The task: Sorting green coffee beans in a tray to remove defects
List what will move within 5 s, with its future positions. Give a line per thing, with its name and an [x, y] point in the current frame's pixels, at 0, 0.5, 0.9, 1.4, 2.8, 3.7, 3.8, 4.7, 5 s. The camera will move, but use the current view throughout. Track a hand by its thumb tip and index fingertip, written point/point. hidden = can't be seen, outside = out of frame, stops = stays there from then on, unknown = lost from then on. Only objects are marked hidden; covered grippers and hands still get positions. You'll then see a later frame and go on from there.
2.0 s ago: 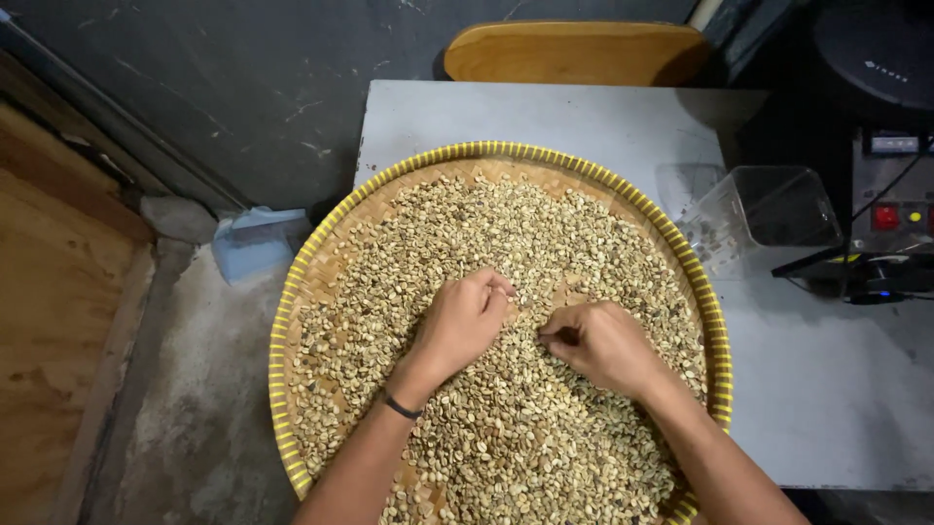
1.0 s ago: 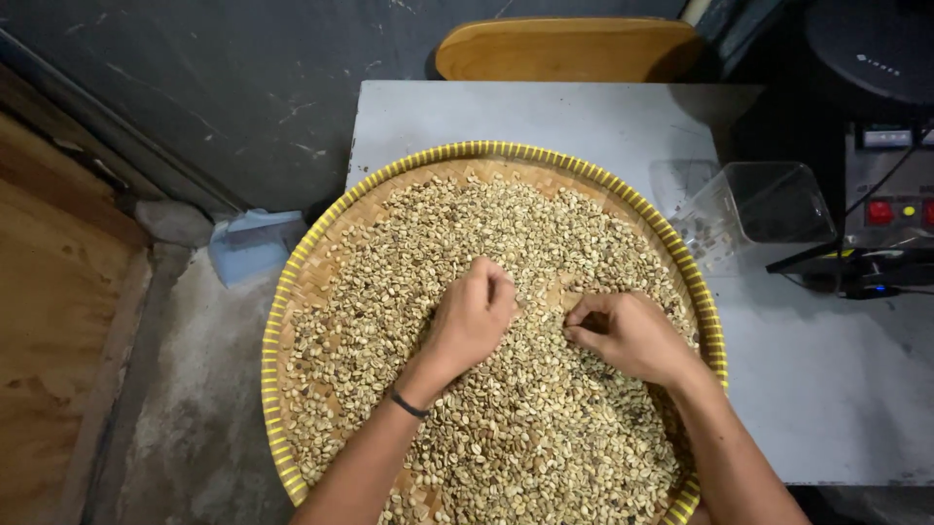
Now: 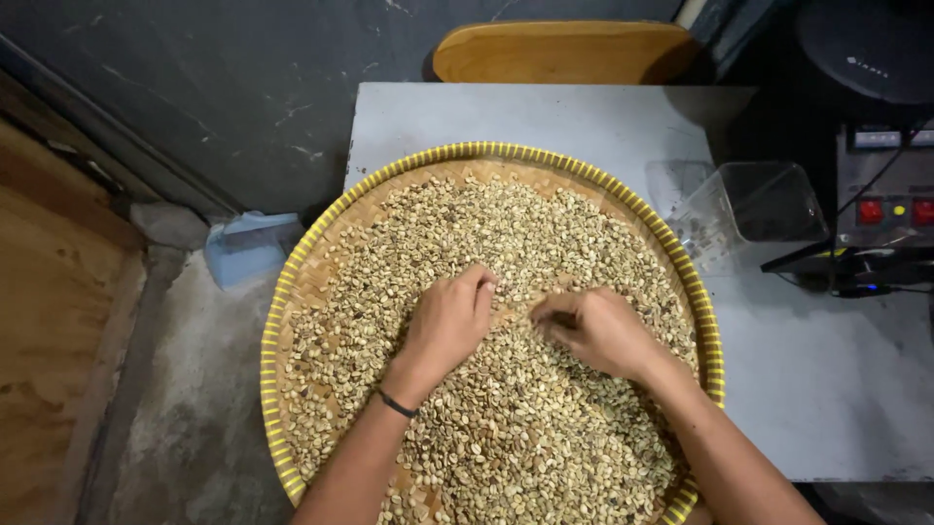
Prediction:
left hand: [490, 299]/[497, 299] [489, 312]/[497, 303] [496, 312]/[508, 309] [503, 312]/[509, 311] [524, 348]/[539, 347] [521, 345]/[529, 341] [534, 362]/[525, 348] [491, 385]/[498, 372] [493, 382]/[494, 375]
right hand: [548, 330]/[531, 323] [524, 313]/[514, 304] [529, 306]/[516, 301] [556, 329]/[545, 327] [581, 334]/[569, 337] [566, 348]/[561, 343] [567, 335]/[564, 333] [543, 354]/[533, 354] [522, 365]/[513, 365]

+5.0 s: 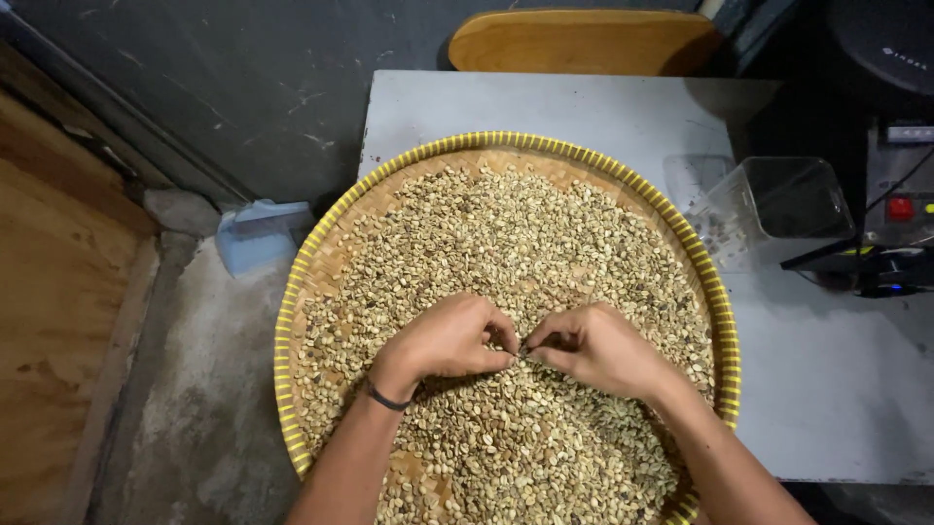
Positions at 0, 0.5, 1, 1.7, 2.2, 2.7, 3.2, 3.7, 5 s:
handful of defective coffee beans: hidden hidden hidden hidden [560, 334] [612, 311] [829, 196] hidden hidden
left hand: [506, 371]/[507, 365] [499, 367]/[503, 366] [513, 341]/[522, 336] [508, 315]/[519, 311] [560, 284]/[553, 262] [547, 285]/[520, 231] [544, 307]/[521, 240] [525, 294]/[490, 232] [489, 285]/[503, 249]
right hand: [535, 355]/[526, 355] [542, 351]/[532, 356] [566, 330]/[554, 348] [561, 344]/[550, 349] [575, 265]/[523, 292] [575, 294]/[613, 331] [811, 176]/[804, 195] [705, 221]/[683, 214] [551, 303]/[518, 290]

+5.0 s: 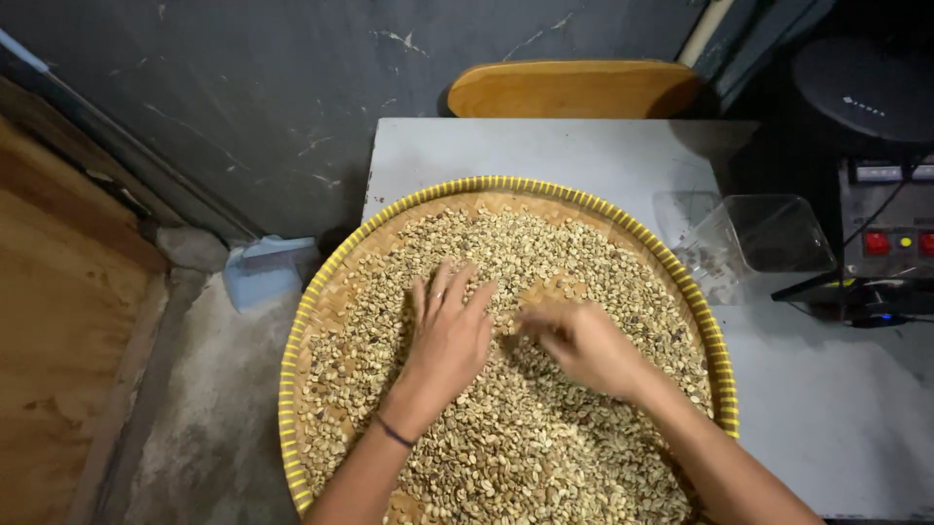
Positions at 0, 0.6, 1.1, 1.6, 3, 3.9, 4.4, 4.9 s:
left hand: [483, 322]/[496, 287] [493, 314]/[495, 309] [491, 298]/[504, 296] [506, 298]/[511, 292] [498, 283]/[495, 279] [507, 315]/[520, 319] [501, 314]/[508, 313] [505, 287]/[510, 284]
right hand: [542, 339]/[511, 326] [529, 306]/[521, 299] [521, 308]/[524, 302] [544, 284]/[551, 287] [535, 290]/[523, 288] [548, 296]/[534, 290] [534, 313]/[527, 307] [546, 287]/[545, 286]

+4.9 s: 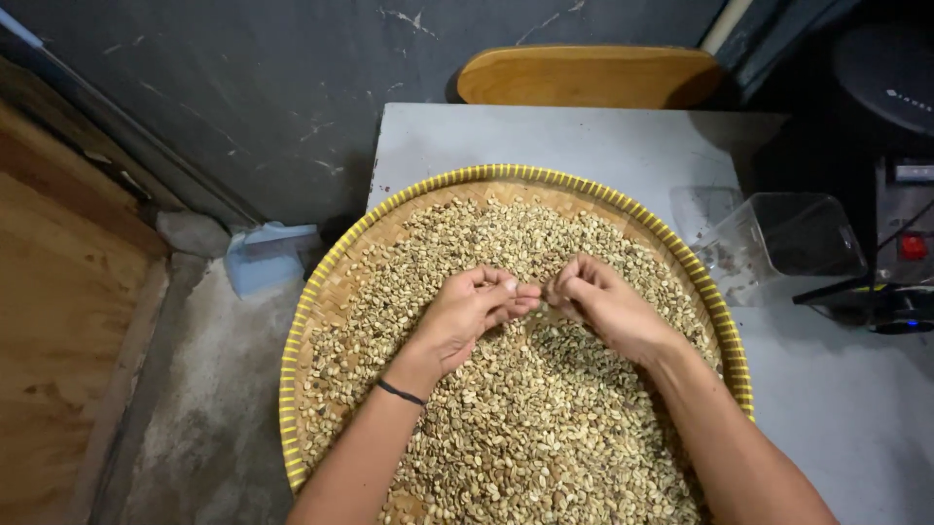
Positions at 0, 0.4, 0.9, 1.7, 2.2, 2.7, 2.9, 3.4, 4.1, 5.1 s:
left hand: [515, 286]/[519, 282] [508, 300]/[523, 301] [519, 358]/[527, 359] [525, 349]/[519, 355] [495, 284]/[494, 297] [513, 348]/[516, 352] [513, 352]/[514, 355] [521, 348]/[515, 351] [493, 278]/[496, 290] [520, 356]/[526, 360]
right hand: [558, 286]/[557, 285] [575, 343]/[566, 355] [558, 355]/[544, 349] [564, 351]/[552, 345] [550, 346]/[543, 347] [593, 309]/[577, 308] [572, 334]/[562, 327] [573, 350]/[569, 345] [585, 284]/[565, 289] [575, 305]/[569, 304]

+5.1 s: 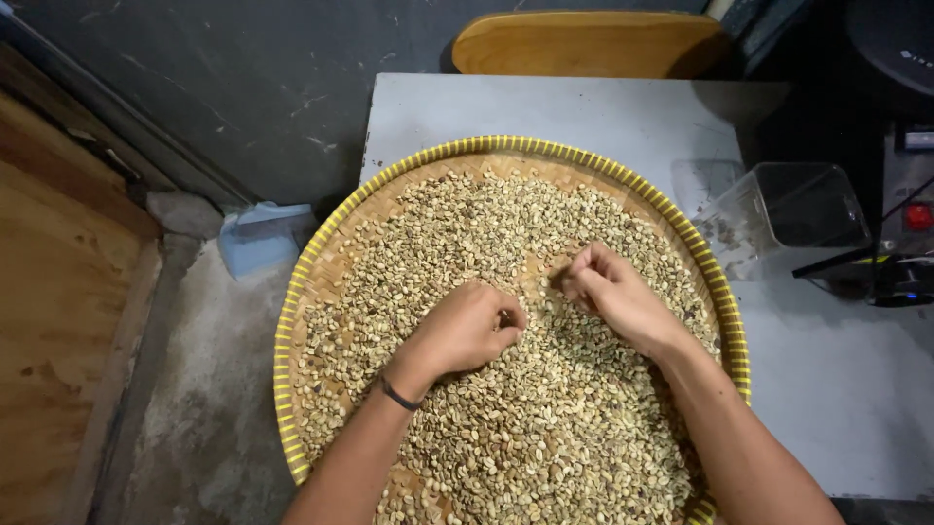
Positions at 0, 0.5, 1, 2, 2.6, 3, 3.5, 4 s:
left hand: [518, 330]/[524, 334] [518, 342]/[516, 343] [506, 321]/[505, 328] [513, 332]/[522, 328] [521, 284]/[533, 291] [553, 330]/[562, 328] [523, 309]/[534, 306] [516, 335]/[517, 318]
right hand: [574, 278]/[568, 278] [568, 292]/[557, 282] [557, 301]/[555, 298] [571, 312]/[557, 322] [588, 288]/[578, 299] [600, 294]/[587, 304] [598, 318]/[590, 326] [587, 303]/[579, 294]

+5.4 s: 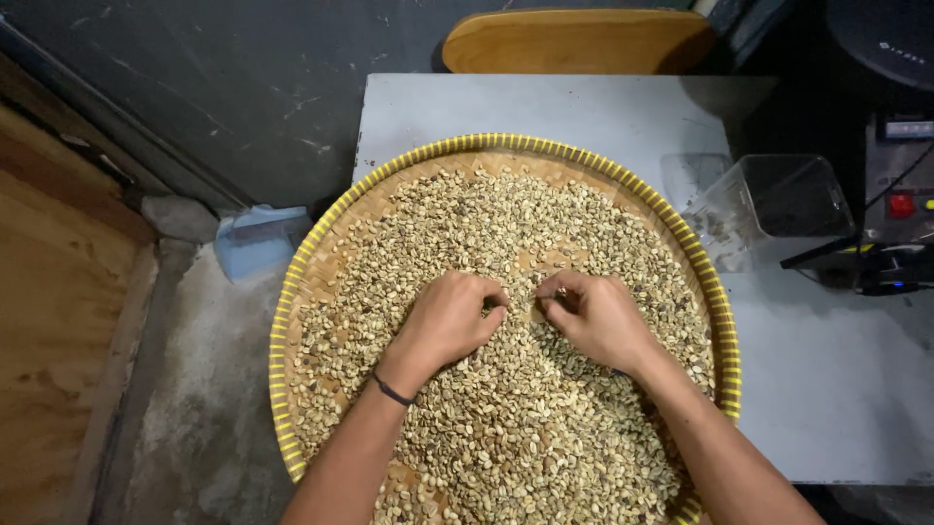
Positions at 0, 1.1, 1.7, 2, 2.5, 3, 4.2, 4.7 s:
handful of defective coffee beans: hidden [549, 328] [615, 303] [783, 209] [800, 190] hidden hidden hidden
left hand: [495, 322]/[501, 322] [565, 296]/[563, 281] [548, 280]/[535, 235] [563, 308]/[545, 244] [561, 306]/[543, 245] [557, 316]/[542, 255] [534, 302]/[569, 282] [513, 285]/[514, 289]
right hand: [547, 316]/[536, 308] [546, 278]/[513, 301] [577, 284]/[620, 323] [766, 181]/[766, 214] [778, 204]/[765, 184] [622, 299]/[674, 257] [568, 313]/[549, 304] [557, 280]/[553, 274]

